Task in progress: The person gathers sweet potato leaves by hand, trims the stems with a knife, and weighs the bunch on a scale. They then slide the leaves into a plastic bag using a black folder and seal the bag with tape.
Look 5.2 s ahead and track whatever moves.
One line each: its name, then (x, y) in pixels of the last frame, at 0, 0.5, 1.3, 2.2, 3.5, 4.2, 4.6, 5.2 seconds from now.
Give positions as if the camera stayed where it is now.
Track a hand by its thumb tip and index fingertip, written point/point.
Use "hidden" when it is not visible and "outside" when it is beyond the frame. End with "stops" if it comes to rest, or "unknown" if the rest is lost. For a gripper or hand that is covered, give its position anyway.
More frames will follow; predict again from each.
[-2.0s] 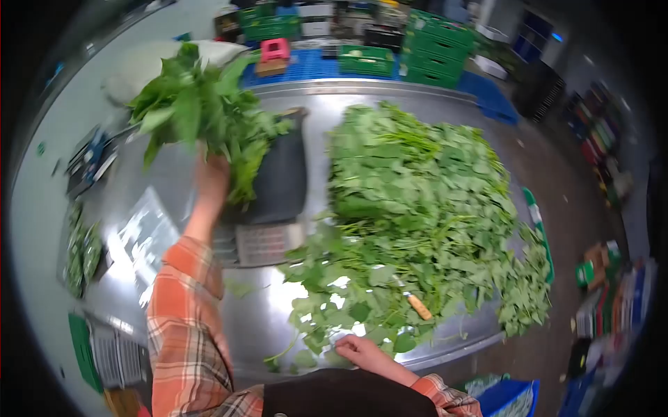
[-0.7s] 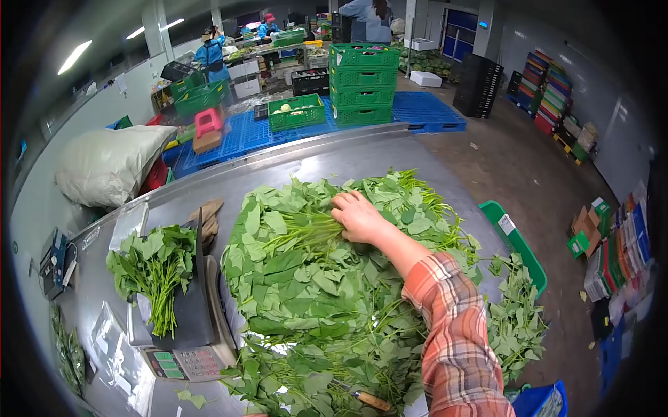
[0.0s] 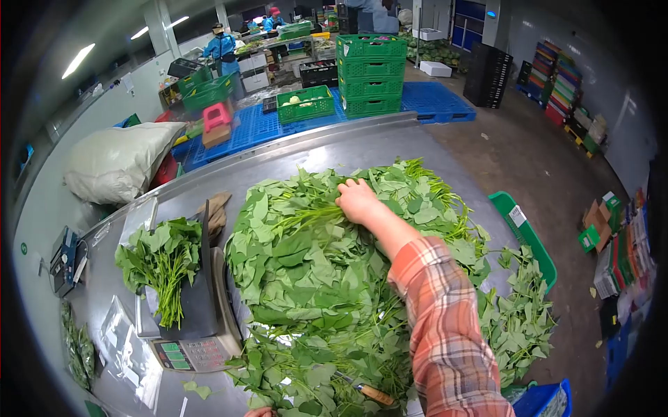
curved knife with wooden handle: (361, 388) (361, 388) hidden (359, 385) (361, 396) (351, 401) (346, 411) (346, 411)
small bunch of sweet potato leaves: (305, 221) (301, 225) outside outside outside outside outside (243, 413)
left hand: (268, 416)/(267, 410) outside/(274, 414) outside outside outside outside outside outside
right hand: (346, 206)/(344, 205) (356, 205)/(347, 199) outside (366, 400)/(372, 391) (349, 404)/(355, 396) (343, 406)/(350, 394) outside outside

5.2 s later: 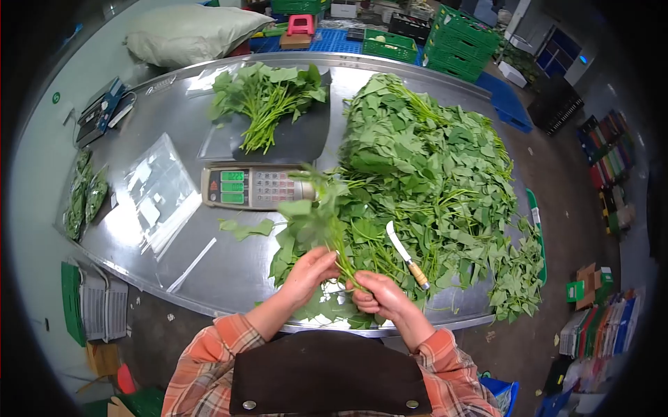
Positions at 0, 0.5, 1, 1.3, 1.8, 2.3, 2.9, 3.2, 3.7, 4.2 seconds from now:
small bunch of sweet potato leaves: (327, 229) (338, 214) (299, 225) (314, 225) (297, 237) (248, 234) (278, 243) (310, 240) (217, 232) (275, 275)
left hand: (330, 253)/(338, 249) (343, 269)/(333, 252) (309, 251)/(309, 247) (308, 254)/(319, 248) (293, 250)/(303, 258) (271, 253)/(287, 256) (302, 262)/(311, 257) (313, 282)/(325, 278) (251, 246)/(258, 245) (304, 285)/(310, 282)
right hand: (358, 274)/(350, 285) (339, 258)/(343, 259) (335, 299)/(326, 296) (353, 261)/(346, 257) (359, 270)/(356, 268) (354, 282)/(362, 273) (337, 298)/(341, 291) (327, 276)/(326, 274) (418, 253)/(397, 242) (325, 293)/(324, 288)

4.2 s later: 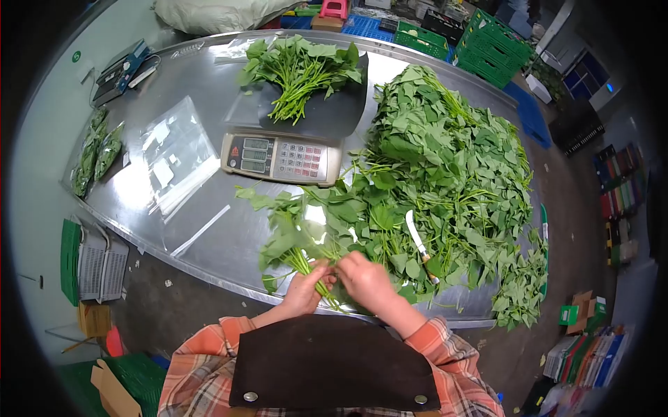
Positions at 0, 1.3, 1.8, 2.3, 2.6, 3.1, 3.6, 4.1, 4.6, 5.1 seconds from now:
small bunch of sweet potato leaves: (292, 248) (261, 187) (239, 190) (293, 34) (312, 59) hidden hidden hidden hidden hidden
thick bunch of sweet potato leaves: hidden hidden hidden hidden hidden hidden (434, 94) (456, 101) (449, 110) (459, 96)
left hand: (321, 262)/(326, 260) (284, 219)/(292, 213) (262, 192)/(266, 191) (296, 71)/(276, 67) (317, 88)/(287, 76) (296, 208)/(291, 197) (314, 254)/(310, 243) (321, 239)/(321, 233) (326, 237)/(325, 232) (355, 238)/(355, 224)
right hand: (342, 272)/(342, 268) (343, 263)/(332, 271) (339, 243)/(336, 253) (348, 257)/(352, 264) (339, 268)/(348, 265) (446, 191)/(442, 190) (470, 126)/(470, 107) (481, 127)/(489, 118) (471, 150)/(474, 137) (493, 151)/(491, 136)

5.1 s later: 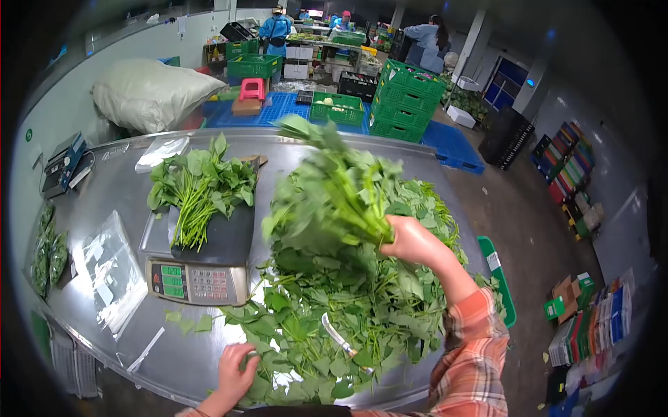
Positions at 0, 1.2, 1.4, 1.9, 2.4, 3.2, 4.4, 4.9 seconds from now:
curved knife with wooden handle: (349, 349) (348, 348) (344, 356) (346, 351) (332, 366) (364, 371) stops
thick bunch of sweet potato leaves: (336, 198) (236, 394) (232, 394) (219, 402) (223, 402) (252, 369) stops
small bunch of sweet potato leaves: hidden hidden hidden hidden hidden hidden (213, 337) (217, 353)
left hand: (259, 363)/(254, 352) (243, 402)/(248, 380) (244, 399)/(248, 379) (233, 404)/(234, 385) (240, 406)/(230, 389) (239, 344)/(240, 340) (232, 369)/(234, 370) (230, 372)/(238, 371)
right hand: (382, 250)/(379, 232) (350, 355)/(359, 351) (336, 363)/(344, 355) (336, 358)/(340, 353) (340, 359)/(345, 356) (309, 378)/(317, 377) (259, 386)/(262, 385) (279, 377)/(288, 374)

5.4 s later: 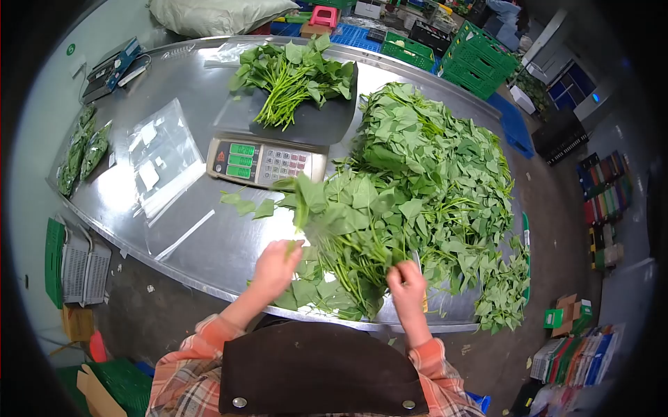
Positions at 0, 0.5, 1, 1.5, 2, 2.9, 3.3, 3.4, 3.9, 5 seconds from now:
small bunch of sweet potato leaves: (303, 217) (295, 236) (323, 247) (324, 229) (308, 236) (251, 239) (273, 213) (283, 214) (246, 203) (289, 41)
left hand: (292, 243)/(302, 247) (309, 257)/(318, 259) (337, 242)/(338, 243) (334, 255)/(339, 253) (319, 251)/(321, 245) (295, 268)/(304, 267) (335, 253)/(336, 251) (337, 260)/(337, 259) (293, 231)/(296, 234) (305, 77)/(283, 69)
right hand: (398, 266)/(394, 267) (389, 271)/(391, 265) (369, 280)/(375, 277) (352, 278)/(361, 278) (413, 265)/(407, 270) (400, 259)/(399, 262) (338, 285)/(341, 286) (343, 268)/(343, 269) (351, 271)/(342, 273) (383, 252)/(381, 262)

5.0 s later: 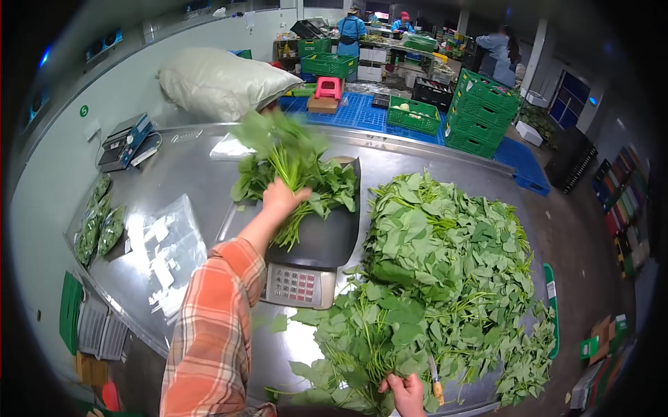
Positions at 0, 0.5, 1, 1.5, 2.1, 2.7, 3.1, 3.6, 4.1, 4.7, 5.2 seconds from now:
black plastic folder sheet: (316, 224) (316, 224) (316, 224) (316, 224) (274, 249) (221, 358) (227, 360) (232, 350) (230, 356) (229, 345) (228, 362)
large bunch of sweet potato leaves: (301, 196) (301, 196) (301, 196) (301, 196) (270, 203) (246, 341) (255, 353) (253, 355) (243, 365) (235, 341) (227, 362)
small bunch of sweet potato leaves: (282, 154) (280, 181) hidden hidden hidden hidden hidden hidden hidden hidden hidden
left hand: (304, 194)/(281, 184) (251, 236)/(238, 224) (303, 365)/(300, 352) (224, 225)/(223, 221) (243, 210)/(245, 207) (209, 350)/(216, 320) (226, 364)/(235, 326) (216, 363)/(224, 351) (215, 370)/(217, 351) (222, 391)/(228, 383) (232, 380)/(232, 374)
right hand: (389, 377)/(388, 384) (462, 362)/(464, 356) (433, 359)/(440, 345) (366, 249)/(339, 232) (302, 254)/(294, 247) (204, 386)/(214, 387) (201, 388)/(213, 392) (163, 378)/(163, 361) (233, 386)/(239, 355) (240, 363)/(238, 334) (252, 394)/(244, 382)

